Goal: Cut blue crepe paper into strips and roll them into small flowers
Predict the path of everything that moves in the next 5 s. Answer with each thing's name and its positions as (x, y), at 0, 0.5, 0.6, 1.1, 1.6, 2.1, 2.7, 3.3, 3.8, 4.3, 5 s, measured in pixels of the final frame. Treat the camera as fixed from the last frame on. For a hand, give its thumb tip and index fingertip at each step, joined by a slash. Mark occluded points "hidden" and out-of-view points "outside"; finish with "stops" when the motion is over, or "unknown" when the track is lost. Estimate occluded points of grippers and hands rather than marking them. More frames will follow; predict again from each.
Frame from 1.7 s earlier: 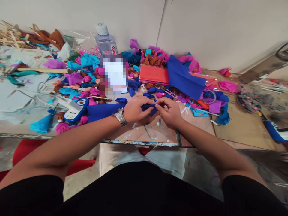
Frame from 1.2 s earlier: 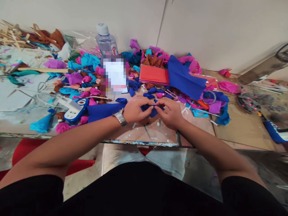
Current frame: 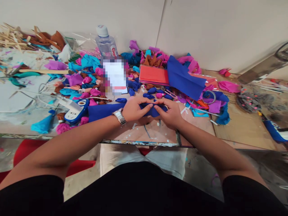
long blue crepe paper strip: (150, 113) (146, 116) (146, 116) (145, 117) (145, 117) (145, 117) (146, 116) (145, 117) (146, 116) stops

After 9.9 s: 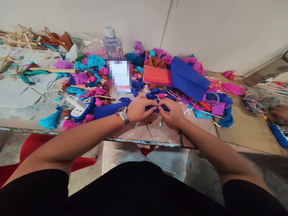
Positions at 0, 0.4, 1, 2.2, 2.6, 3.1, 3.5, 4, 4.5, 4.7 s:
long blue crepe paper strip: (154, 112) (153, 113) (147, 116) (147, 109) (147, 109) (147, 107) (148, 106) (147, 107) (147, 107) (148, 104)
left hand: (157, 108)/(158, 107) (157, 107)/(157, 106) (157, 106)/(156, 107) (146, 98)/(150, 96) (148, 99)/(152, 98) (146, 99)/(150, 99) (145, 99)/(148, 98) (153, 96)/(147, 103) (153, 97)/(149, 99) (149, 94)/(150, 94)
right hand: (159, 108)/(158, 108) (160, 107)/(160, 107) (160, 107)/(159, 106) (163, 103)/(162, 104) (163, 103)/(162, 103) (164, 102)/(163, 103) (166, 100)/(165, 101) (170, 97)/(168, 97) stops

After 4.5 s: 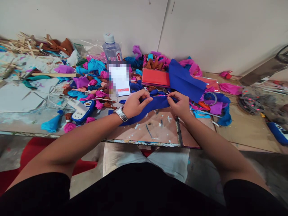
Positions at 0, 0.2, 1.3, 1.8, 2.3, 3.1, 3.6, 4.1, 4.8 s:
long blue crepe paper strip: (147, 108) (147, 105) (147, 109) (151, 111) stops
left hand: (152, 98)/(148, 100) (148, 96)/(148, 95) (149, 100)/(152, 99) (152, 104)/(154, 100) (155, 109)/(155, 108) (156, 108)/(153, 110) (156, 109)/(155, 110) (155, 106)/(152, 106) (156, 107)/(155, 106)
right hand: (168, 98)/(167, 98) (169, 97)/(168, 98) (162, 103)/(161, 104) (161, 105)/(159, 105) (158, 107)/(156, 107) (157, 108)/(156, 107) (156, 109)/(155, 107) (160, 105)/(158, 103) (159, 106)/(157, 104)

